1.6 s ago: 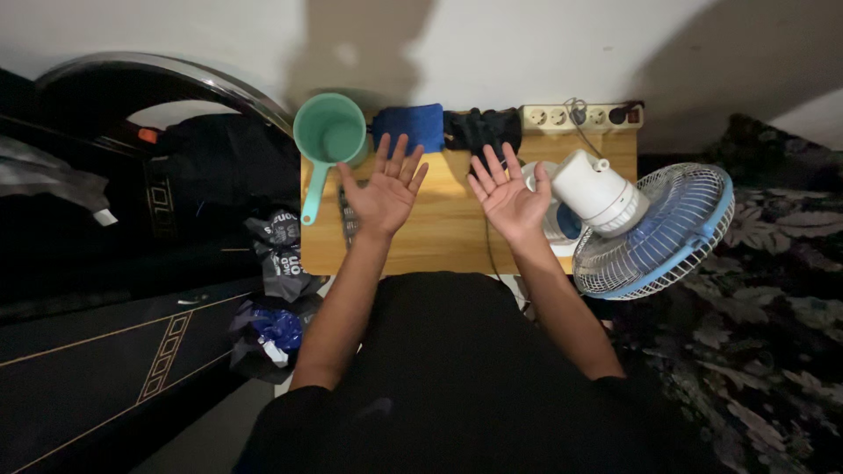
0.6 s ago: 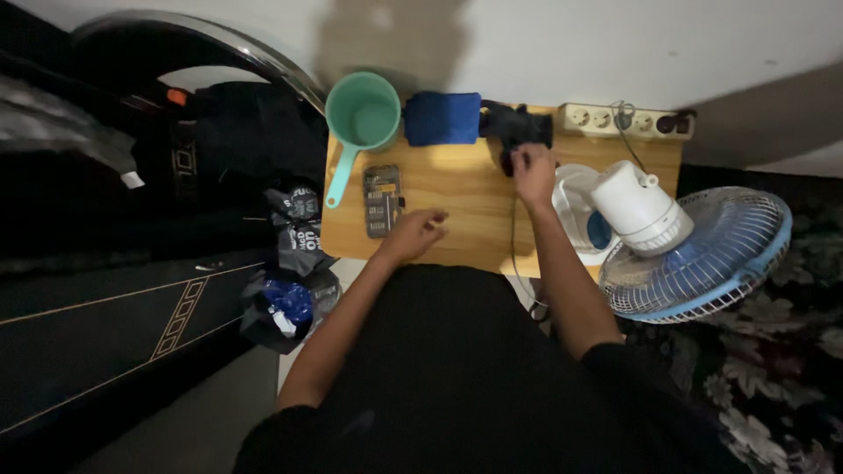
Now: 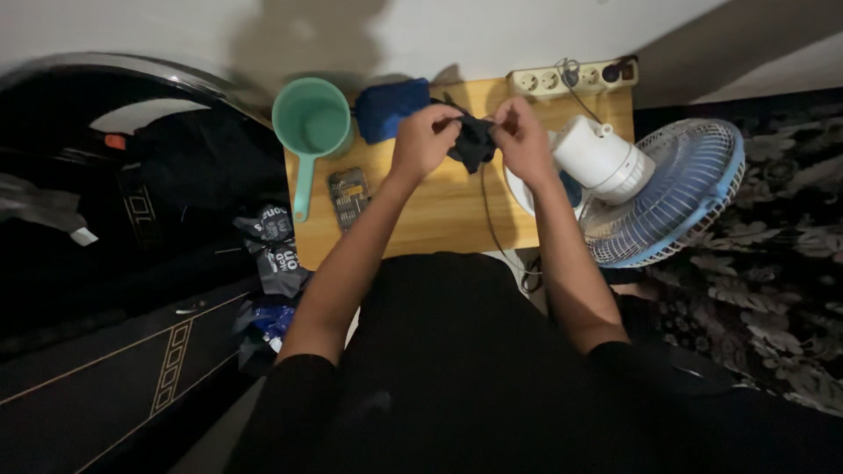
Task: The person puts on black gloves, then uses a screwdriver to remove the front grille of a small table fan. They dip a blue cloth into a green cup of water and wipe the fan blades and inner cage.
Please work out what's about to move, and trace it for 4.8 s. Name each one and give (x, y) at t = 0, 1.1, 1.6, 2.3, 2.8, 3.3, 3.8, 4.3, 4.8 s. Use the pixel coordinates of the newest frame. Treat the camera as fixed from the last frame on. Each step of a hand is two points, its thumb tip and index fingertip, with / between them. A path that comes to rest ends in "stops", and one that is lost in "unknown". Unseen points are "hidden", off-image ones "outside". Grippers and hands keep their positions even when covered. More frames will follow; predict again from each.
left hand: (457, 124)/(459, 113) (462, 181)/(482, 175) (477, 152)/(487, 144) (497, 132)/(489, 129) (504, 133)/(495, 132) (491, 135)/(496, 132) (482, 130)/(479, 121) (508, 149)/(508, 138) (530, 156)/(523, 152)
right hand: (491, 127)/(496, 116) (455, 224)/(452, 224) (459, 173)/(455, 173) (493, 98)/(479, 93) (514, 43)/(486, 43) (591, 56)/(554, 17) (584, 30)/outside (677, 28)/outside (695, 54)/outside

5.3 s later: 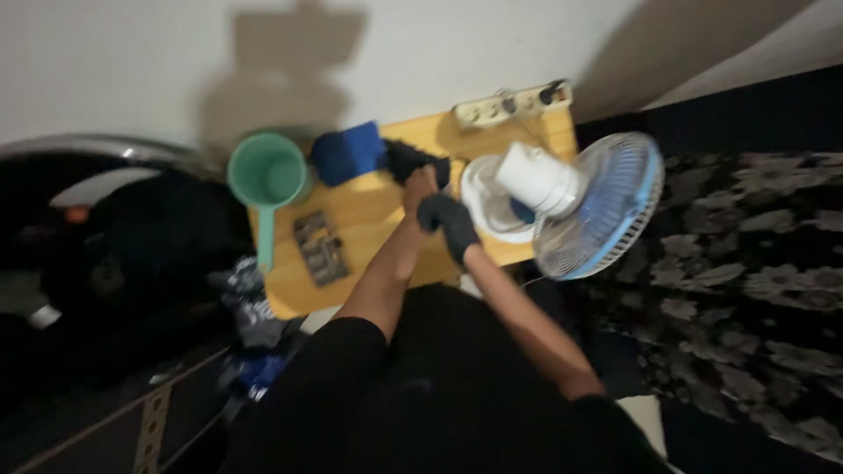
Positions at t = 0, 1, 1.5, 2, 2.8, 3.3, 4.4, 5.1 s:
left hand: (442, 198)/(432, 189) (382, 183)/(381, 180) (377, 180)/(385, 177) (383, 173)/(389, 155) (374, 153)/(375, 136) (379, 148)/(388, 145) (344, 118)/(374, 82) (398, 169)/(406, 144)
right hand: (435, 205)/(429, 222) (415, 173)/(415, 175) (392, 200)/(383, 189) (396, 194)/(396, 186) (386, 181)/(387, 174) (390, 187)/(390, 177) (416, 165)/(426, 138) (432, 111)/(433, 108)

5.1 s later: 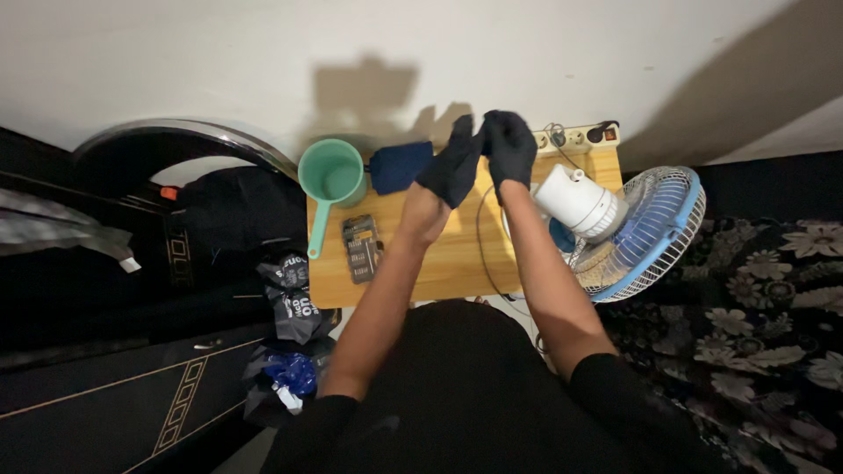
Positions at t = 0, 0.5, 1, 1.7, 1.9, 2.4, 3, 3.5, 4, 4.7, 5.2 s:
left hand: (448, 170)/(460, 148) (444, 187)/(444, 187) (427, 159)/(432, 154) (463, 160)/(467, 139) (448, 142)/(457, 122) (453, 156)/(467, 149) (446, 156)/(468, 142) (449, 127)/(458, 126) (441, 134)/(464, 125) (419, 131)/(457, 118) (423, 124)/(419, 106)
right hand: (490, 120)/(491, 117) (447, 182)/(456, 174) (444, 197)/(445, 190) (452, 185)/(454, 175) (452, 191)/(453, 183) (485, 138)/(488, 131) (485, 118)/(496, 107) (451, 182)/(455, 169) (452, 181)/(454, 171) (484, 133)/(496, 128) (439, 178)/(437, 161)

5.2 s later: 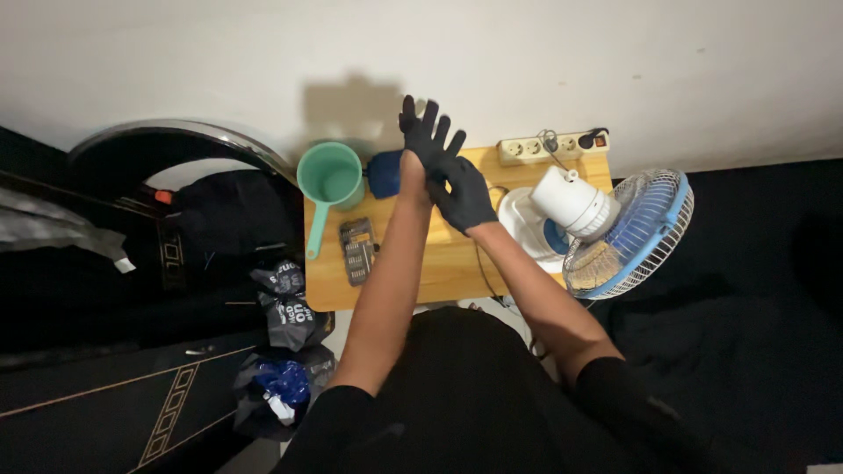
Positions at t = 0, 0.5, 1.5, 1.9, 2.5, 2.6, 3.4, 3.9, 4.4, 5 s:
left hand: (416, 127)/(413, 108) (414, 123)/(403, 103) (444, 175)/(442, 133) (475, 156)/(451, 102) (428, 172)/(452, 121) (443, 175)/(453, 128) (434, 173)/(442, 146) (469, 118)/(466, 95) (527, 198)/(533, 179) (589, 162)/(585, 146)
right hand: (432, 182)/(430, 166) (419, 180)/(435, 188) (462, 170)/(468, 162) (474, 137)/(474, 143) (440, 185)/(439, 179) (440, 186)/(441, 183) (383, 178)/(402, 138) (438, 190)/(458, 154) (454, 257)/(453, 226) (733, 122)/(724, 125)

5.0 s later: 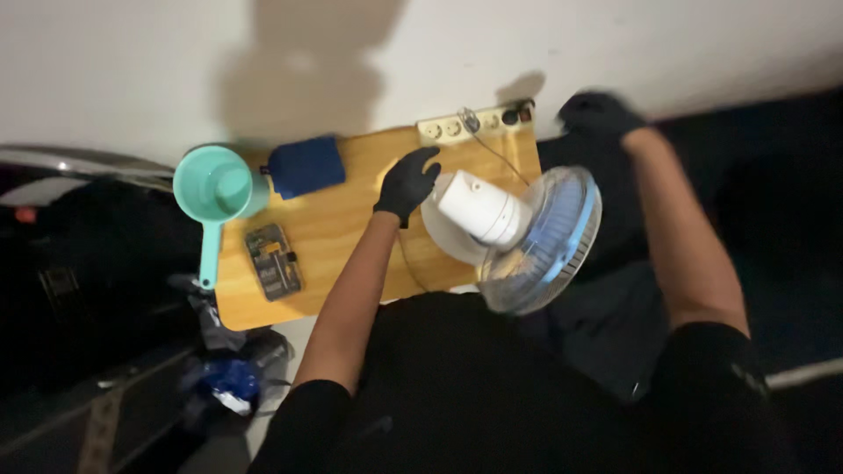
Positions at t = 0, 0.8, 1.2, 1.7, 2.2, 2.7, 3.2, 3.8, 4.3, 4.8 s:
white and blue table fan: (516, 228) (516, 228) (516, 228) (516, 228) (516, 228) (516, 228) (516, 228) (562, 249) (560, 254) (480, 234)
cream power strip: (474, 124) (474, 124) (474, 124) (499, 130) (517, 137) (595, 145) hidden hidden (578, 242) (578, 242)
fan plug with grey cord: (470, 121) (494, 117) (493, 100) (468, 134) (424, 186) (428, 207) (447, 154) (548, 185) stops
left hand: (438, 166)/(436, 148) (468, 153)/(481, 127) (471, 152)/(482, 132) (476, 124)/(474, 132) (426, 180)/(427, 184) (428, 208)/(423, 204) (446, 158)/(442, 151) (544, 207)/(564, 189) (521, 285)/(558, 249) (423, 263)/(469, 233)
right hand: (566, 117)/(562, 118) (501, 105)/(502, 103) (497, 94)/(498, 90) (506, 128)/(487, 112) (534, 150)/(526, 113) (567, 192)/(568, 176) (576, 190)/(574, 183) (561, 210)/(555, 205) (546, 281)/(540, 272) (456, 259)/(455, 242)

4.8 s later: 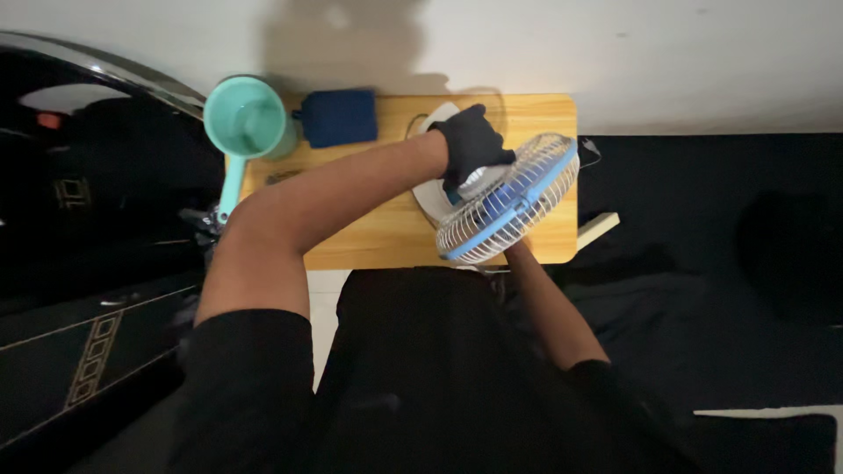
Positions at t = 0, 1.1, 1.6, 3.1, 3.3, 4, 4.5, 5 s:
white and blue table fan: (494, 187) (412, 155) (416, 153) (416, 149) (418, 144) (423, 130) (422, 146) (493, 135)
left hand: (447, 189)/(501, 167) (385, 109)/(348, 68) (405, 100)/(381, 64) (413, 67)/(400, 52) (400, 55)/(393, 49) (388, 46)/(390, 48) (364, 14)/(371, 23) (283, 155)/(276, 142)
right hand: (469, 203)/(471, 187) (428, 130)/(418, 126) (419, 106)/(410, 106) (412, 114)/(405, 108) (425, 122)/(419, 115) (434, 127)/(432, 117) (431, 137)/(431, 126) (465, 162)/(471, 148)

